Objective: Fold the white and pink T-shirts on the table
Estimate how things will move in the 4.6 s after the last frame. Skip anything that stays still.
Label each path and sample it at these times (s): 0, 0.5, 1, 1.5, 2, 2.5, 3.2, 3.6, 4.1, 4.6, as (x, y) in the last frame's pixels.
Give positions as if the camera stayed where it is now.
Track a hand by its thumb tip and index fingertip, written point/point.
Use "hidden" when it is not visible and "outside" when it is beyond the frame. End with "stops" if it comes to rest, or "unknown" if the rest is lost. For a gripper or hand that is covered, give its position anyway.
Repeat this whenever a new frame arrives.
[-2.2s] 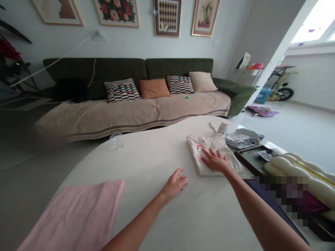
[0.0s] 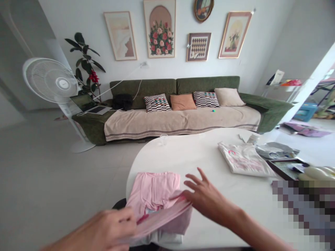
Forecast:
pink printed T-shirt: (157, 206) (177, 186) (197, 168) (202, 188) (200, 192) stops
plain grey-white T-shirt: (162, 239) (162, 239) (162, 239) (162, 239) (147, 213) (143, 187) stops

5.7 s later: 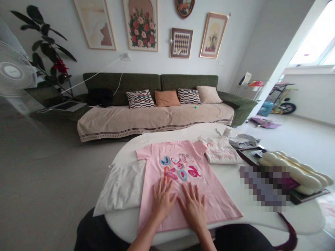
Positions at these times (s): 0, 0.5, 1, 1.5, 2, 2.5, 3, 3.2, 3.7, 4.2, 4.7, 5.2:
pink printed T-shirt: (180, 183) (180, 183) (180, 183) (181, 183) (180, 186) (182, 193) (182, 185) (182, 184) (181, 183) (181, 182) (180, 176) (180, 176)

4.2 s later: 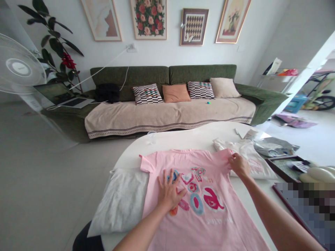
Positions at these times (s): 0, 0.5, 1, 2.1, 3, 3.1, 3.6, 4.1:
right hand: (229, 158)/(233, 157) (199, 163)/(200, 156) (199, 167)/(202, 158) unknown

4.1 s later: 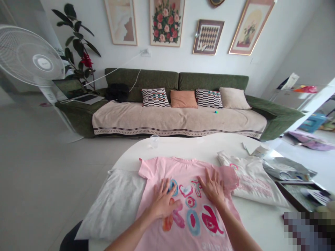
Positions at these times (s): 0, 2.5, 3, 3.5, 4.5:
pink printed T-shirt: (189, 211) (210, 245) (207, 238) (201, 228) (200, 223)
left hand: (179, 201)/(177, 185) (179, 153)/(177, 149) (175, 158)/(173, 153) (169, 158)/(168, 156) (166, 159)/(167, 159)

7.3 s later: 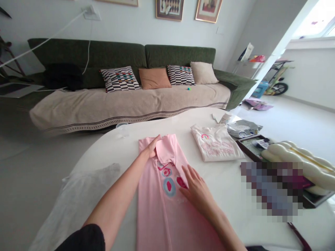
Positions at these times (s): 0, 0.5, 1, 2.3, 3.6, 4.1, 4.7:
pink printed T-shirt: (170, 192) (168, 195) (165, 196) (167, 209) stops
smartphone in maroon case: (270, 190) (270, 190) (270, 190) outside hidden hidden hidden
left hand: (163, 136)/(168, 143) (160, 140)/(158, 138) (159, 142)/(156, 139) outside unknown

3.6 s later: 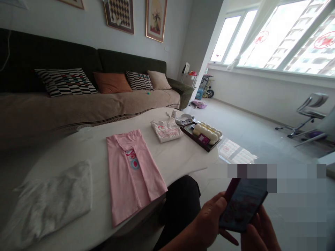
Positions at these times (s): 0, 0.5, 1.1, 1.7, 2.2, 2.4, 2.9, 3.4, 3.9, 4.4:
smartphone in maroon case: (244, 202) (239, 200) (234, 198) (231, 192) (228, 190) (229, 190) (222, 190) (210, 199) (209, 195) (209, 192)
left hand: (227, 201)/(239, 197) (222, 199)/(235, 197) (222, 203)/(230, 195) (224, 203)/(225, 190) (223, 208)/(221, 186) (223, 205)/(222, 186) (208, 199)/(206, 173) (191, 211)/(193, 180) (208, 232)/(188, 178) (206, 230)/(189, 177)
right hand: (247, 218)/(253, 202) (237, 213)/(249, 199) (251, 211)/(243, 196) (236, 204)/(245, 188) (222, 204)/(243, 185) (225, 204)/(243, 185) (243, 197)/(240, 180) (233, 211)/(232, 185) (227, 207)/(229, 179) (220, 218)/(229, 178)

